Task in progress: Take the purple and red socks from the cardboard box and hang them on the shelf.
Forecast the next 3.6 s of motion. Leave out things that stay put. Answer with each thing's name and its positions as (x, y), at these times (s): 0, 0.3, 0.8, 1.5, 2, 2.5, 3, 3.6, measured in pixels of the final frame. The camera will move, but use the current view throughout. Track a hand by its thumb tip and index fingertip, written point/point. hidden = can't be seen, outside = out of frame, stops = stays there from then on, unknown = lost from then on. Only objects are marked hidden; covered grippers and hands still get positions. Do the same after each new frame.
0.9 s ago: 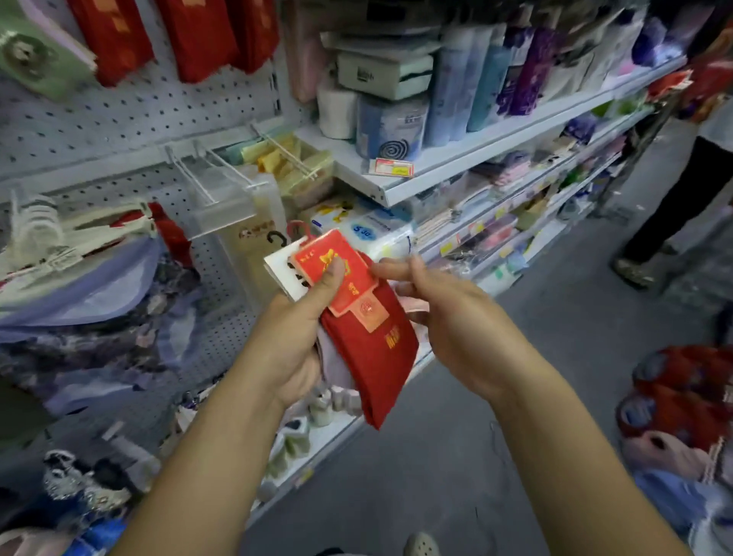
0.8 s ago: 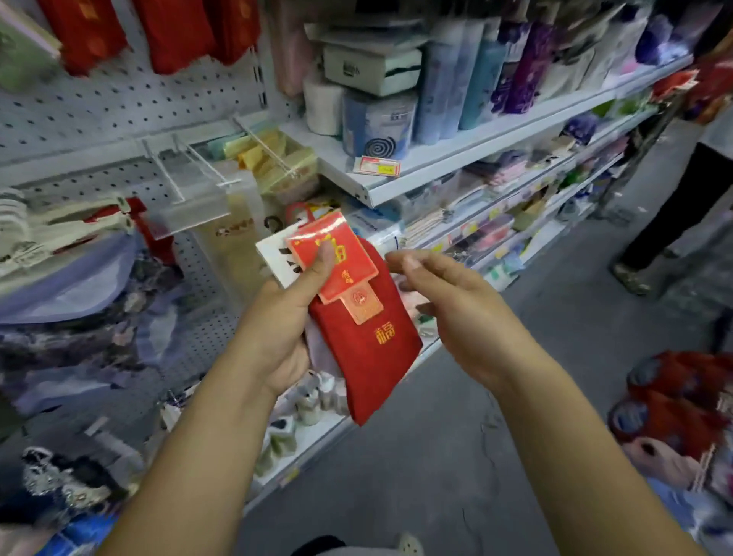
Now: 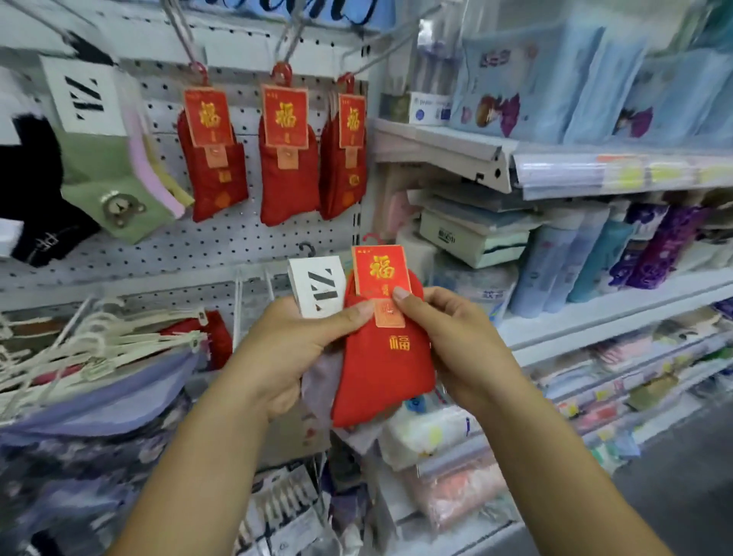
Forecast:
red socks with red and gold label: (385, 338) (352, 284) (260, 204) (297, 157) stops
purple bear socks with white label: (323, 361) (297, 301) (198, 255) (175, 233) (143, 217) (101, 153) (82, 147) (112, 159)
left hand: (370, 310)/(368, 298) (328, 255)/(323, 256) (189, 218)/(192, 211) (124, 170)/(157, 181) (86, 145)/(124, 165) (31, 36)/outside (23, 47)/(9, 25) (92, 156)/(104, 148)
right hand: (394, 295)/(395, 305) (362, 245)/(362, 255) (263, 170)/(267, 172) (228, 144)/(249, 133) (127, 145)/(127, 162) (103, 77)/(122, 57) (82, 80)/(106, 63) (106, 140)/(132, 132)

